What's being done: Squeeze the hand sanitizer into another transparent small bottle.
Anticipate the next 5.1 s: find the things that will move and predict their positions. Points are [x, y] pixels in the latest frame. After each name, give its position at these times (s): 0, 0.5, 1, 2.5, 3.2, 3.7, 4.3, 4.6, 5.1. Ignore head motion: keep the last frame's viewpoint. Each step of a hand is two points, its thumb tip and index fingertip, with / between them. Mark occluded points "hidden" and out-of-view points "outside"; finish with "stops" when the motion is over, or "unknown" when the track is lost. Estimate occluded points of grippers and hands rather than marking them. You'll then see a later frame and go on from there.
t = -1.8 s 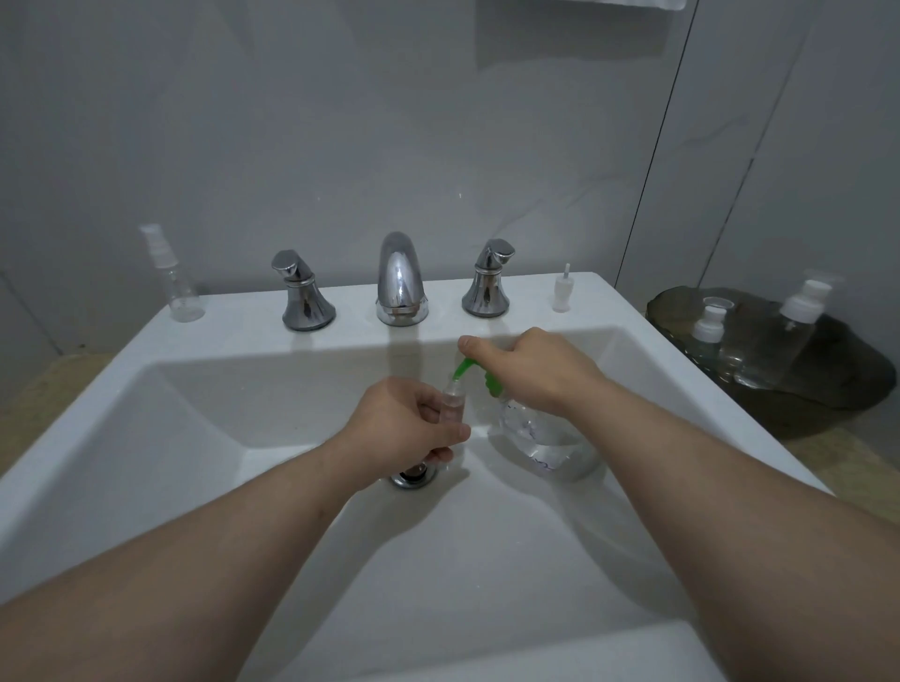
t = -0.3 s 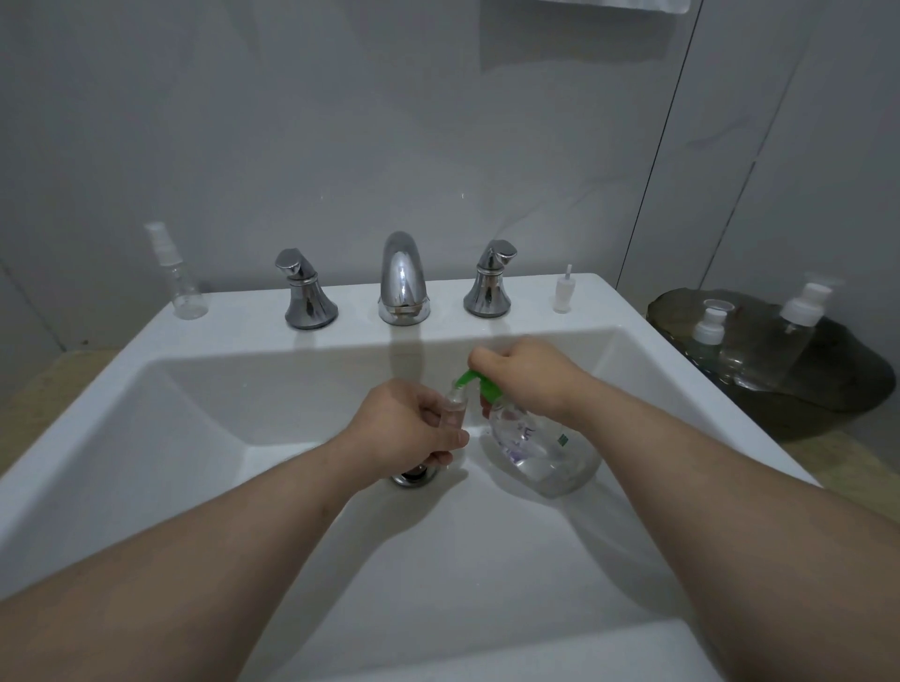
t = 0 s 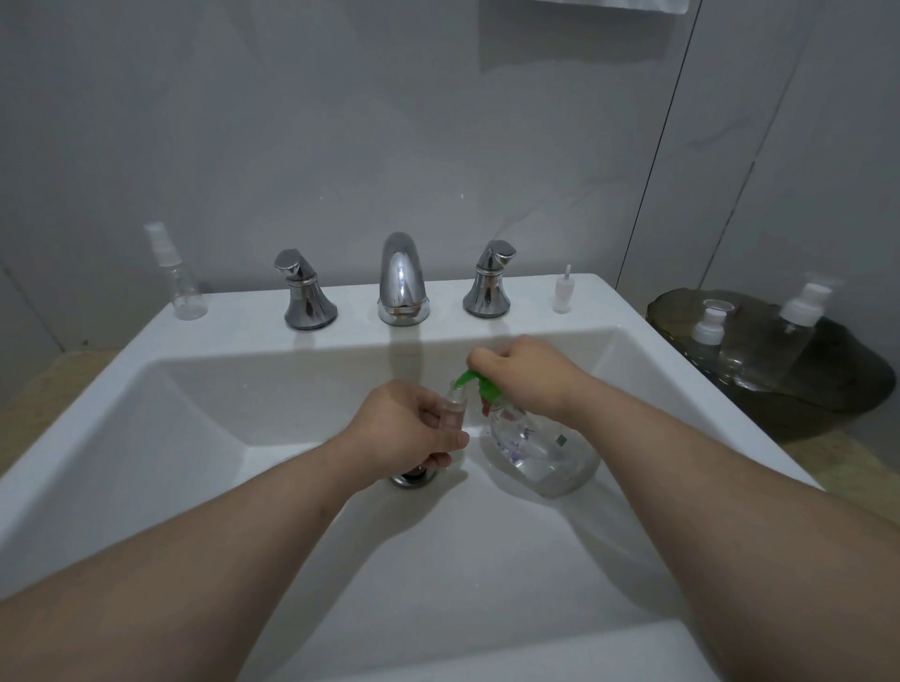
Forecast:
left hand: [460, 438]/[451, 428] [458, 439]/[448, 427] [463, 422]/[450, 419] [464, 428]/[453, 425] [461, 419]/[451, 416] [463, 423]/[454, 416] [465, 429]/[455, 428] [465, 433]/[453, 433] [460, 424]/[453, 416]
right hand: [472, 355]/[492, 390] [457, 343]/[475, 388] [468, 345]/[487, 386] [462, 349]/[487, 385] [461, 330]/[477, 385] [467, 345]/[481, 387] [469, 356]/[482, 381] [469, 358]/[488, 375] [456, 336]/[475, 384]

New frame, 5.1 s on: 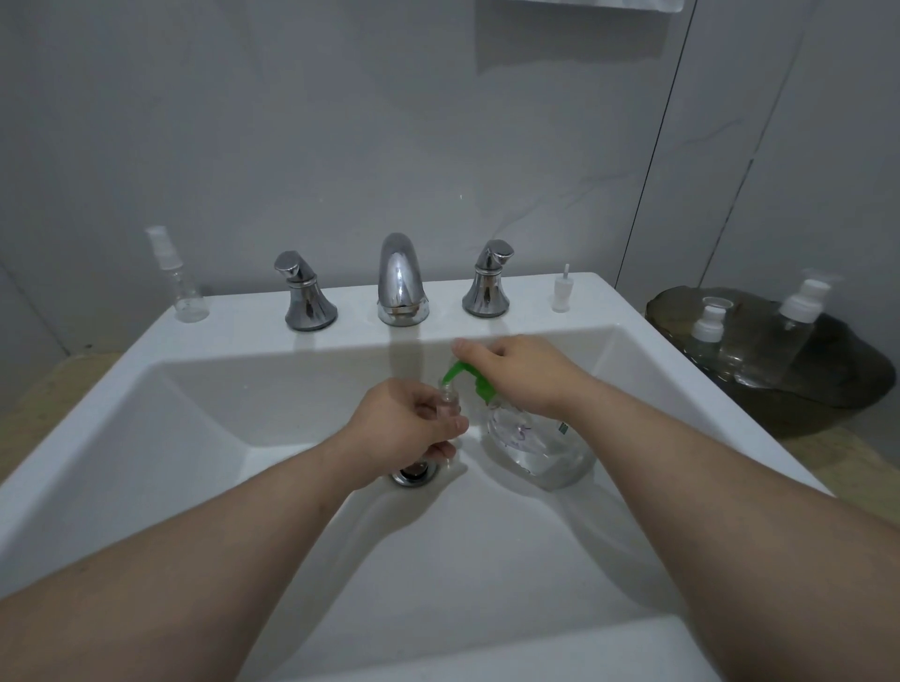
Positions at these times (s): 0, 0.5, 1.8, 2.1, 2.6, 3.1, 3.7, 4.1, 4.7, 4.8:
right hand: [455, 335]/[475, 383] [456, 328]/[479, 401] [471, 346]/[484, 396] [472, 345]/[483, 395] [472, 349]/[484, 396] [461, 334]/[481, 389] [467, 338]/[487, 387] stops

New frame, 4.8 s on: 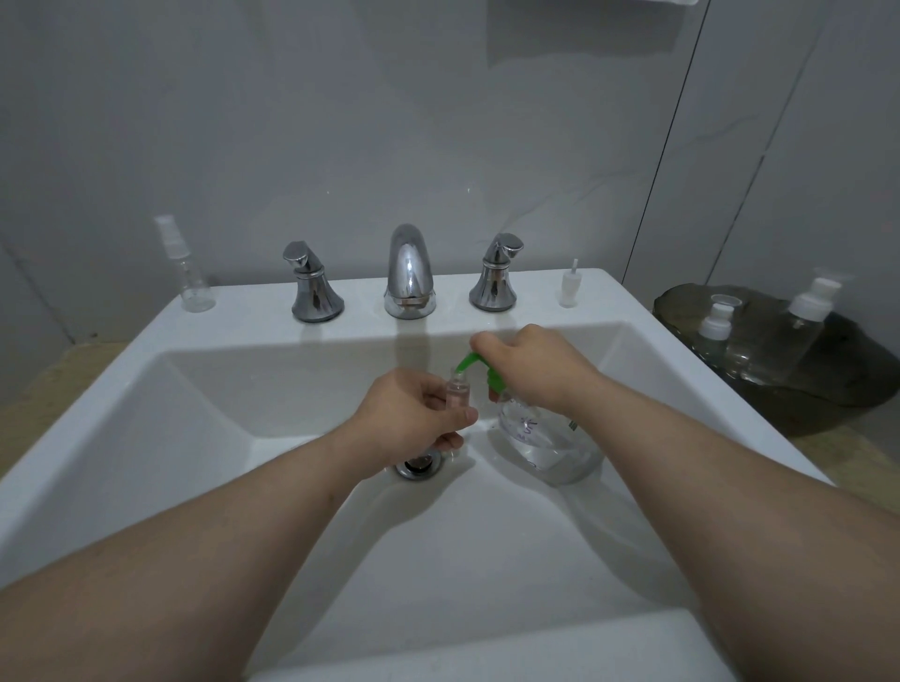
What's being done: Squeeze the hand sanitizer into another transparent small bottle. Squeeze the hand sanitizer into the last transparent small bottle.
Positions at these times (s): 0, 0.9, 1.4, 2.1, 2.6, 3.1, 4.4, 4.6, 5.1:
slim transparent small bottle: [457, 402] [458, 406] [457, 402] [458, 402] [460, 403] [459, 401] [467, 341] [471, 332] [476, 334]
white spray cap with short tube: [570, 285] [570, 285] [570, 285] [570, 285] [570, 285] [570, 285] [575, 270] [570, 281] [580, 261]
left hand: [471, 413]/[461, 411] [470, 422]/[461, 418] [468, 417]/[458, 416] [469, 417]/[462, 413] [470, 419]/[462, 415] [469, 417]/[458, 414] [481, 357]/[454, 341] [484, 350]/[459, 334] [493, 353]/[467, 338]
right hand: [479, 336]/[491, 383] [482, 340]/[492, 383] [473, 331]/[496, 383] [484, 339]/[493, 381] [486, 342]/[494, 383] [485, 309]/[498, 372] [569, 279]/[570, 311] [555, 271]/[546, 269] [555, 274]/[553, 273]

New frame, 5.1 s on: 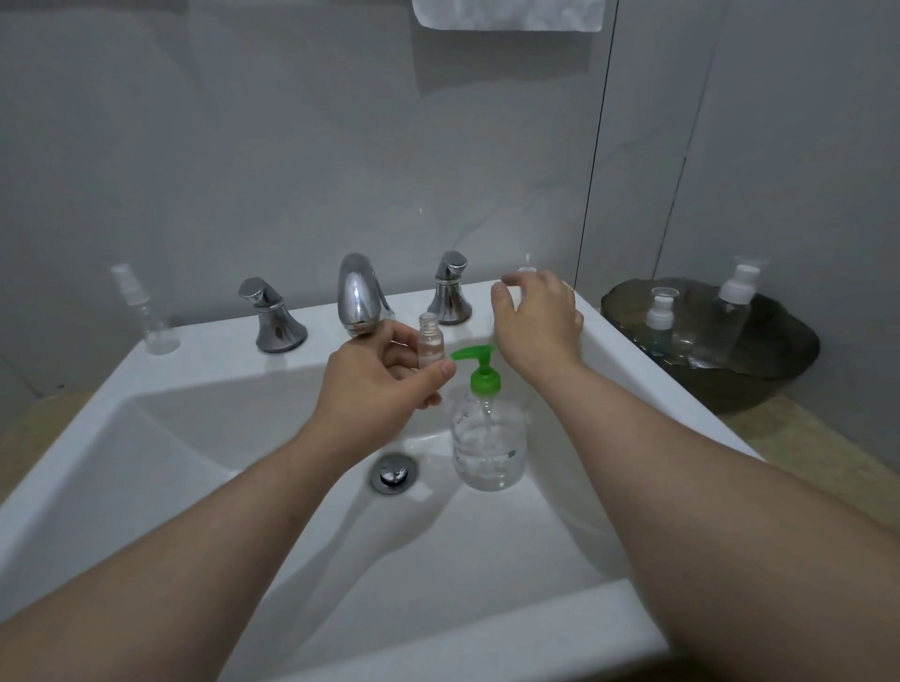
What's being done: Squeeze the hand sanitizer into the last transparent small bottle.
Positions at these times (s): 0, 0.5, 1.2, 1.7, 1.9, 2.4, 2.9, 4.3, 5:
slim transparent small bottle: [430, 349] [430, 352] [430, 351] [427, 348] [423, 344] [414, 344] [406, 350] [426, 331] [443, 330]
white spray cap with short tube: [526, 270] [471, 230] [441, 283] [438, 296] [438, 295] [436, 299] [436, 306] [458, 311] [469, 288]
left hand: [447, 365]/[423, 353] [445, 369]/[422, 360] [446, 368]/[424, 355] [433, 352]/[430, 346] [424, 341]/[431, 337] [411, 336]/[426, 342] [391, 326]/[410, 342] [414, 310]/[422, 333] [436, 342]/[430, 335]
right hand: [503, 284]/[502, 283] [447, 234]/[460, 224] [430, 285]/[438, 299] [423, 303]/[419, 286] [426, 304]/[433, 281] [435, 315]/[423, 290] [434, 322]/[425, 308] [461, 276]/[493, 310] [447, 265]/[477, 301]

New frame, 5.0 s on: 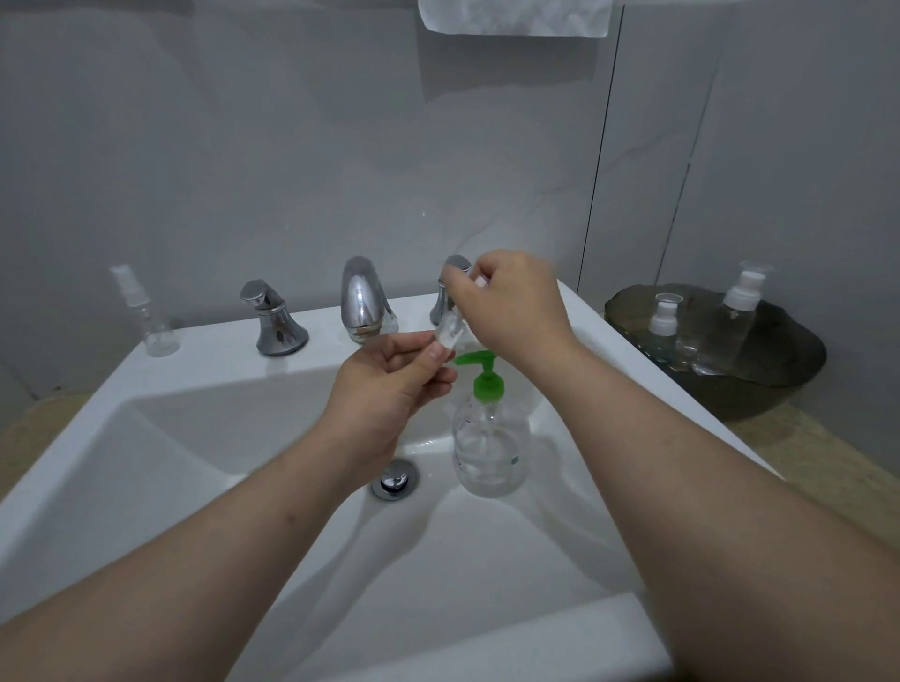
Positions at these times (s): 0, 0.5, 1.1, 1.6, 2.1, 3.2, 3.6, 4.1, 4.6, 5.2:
slim transparent small bottle: [447, 335] [607, 217] hidden hidden hidden [641, 346] stops
white spray cap with short tube: [474, 293] [602, 194] hidden hidden hidden [646, 326] stops
wider transparent small bottle: [155, 329] [155, 329] [155, 329] [155, 329] [155, 329] [155, 329] [104, 292] [407, 300] [378, 314] [349, 309]
white spray cap with tube: [129, 285] [129, 285] [129, 285] [129, 285] [129, 285] [129, 285] [86, 248] [471, 247] [430, 303] [421, 299]
left hand: [440, 347]/[434, 339] [460, 363]/[441, 363] [458, 405]/[449, 402] [457, 404]/[448, 401] [452, 407]/[442, 405] [177, 305]/[81, 313] [122, 275]/[99, 288] [432, 311]/[387, 270] [405, 318]/[366, 290] [363, 285]/[338, 295]
right hand: [452, 269]/[482, 305] [582, 174]/[582, 191] [642, 320]/[651, 313] [646, 323]/[655, 315] [639, 295]/[669, 275] [312, 375]/[376, 411] [327, 337]/[391, 382] [550, 190]/[506, 260] [410, 246]/[423, 315] [395, 282]/[405, 289]

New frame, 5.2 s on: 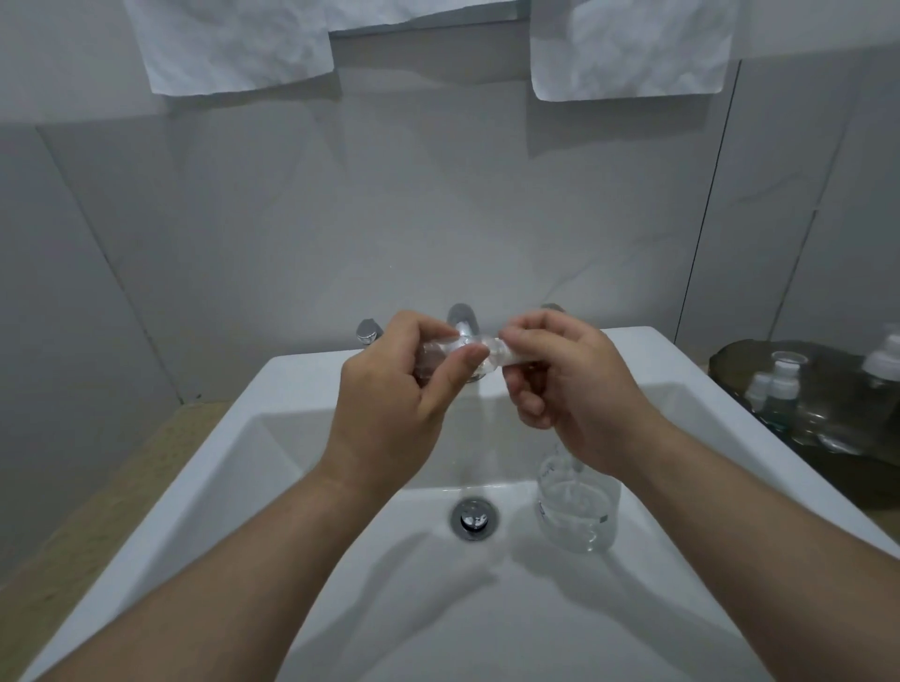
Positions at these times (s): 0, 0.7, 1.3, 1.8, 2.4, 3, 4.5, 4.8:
clear hand sanitizer bottle with green pump: [578, 494] [578, 494] [578, 494] [578, 494] [587, 496] [586, 470] [602, 486] [598, 492]
wider transparent small bottle: [458, 359] [517, 407] [519, 459] [485, 441] [520, 459] [513, 458] [515, 484] [516, 489]
white spray cap with tube: [522, 350] [587, 307] [594, 349] stops
left hand: [473, 337]/[447, 343] [542, 410]/[512, 385] [540, 484]/[541, 451] [499, 466]/[491, 446] [528, 493]/[516, 466] [524, 470]/[531, 448] [517, 451]/[530, 493] [515, 464]/[525, 491]
right hand: [498, 333]/[506, 339] [581, 285]/[606, 291] [598, 339]/[601, 333] [580, 355]/[577, 358] [586, 495]/[571, 419] [567, 508]/[568, 426] [542, 395]/[576, 469] [531, 410]/[592, 466]

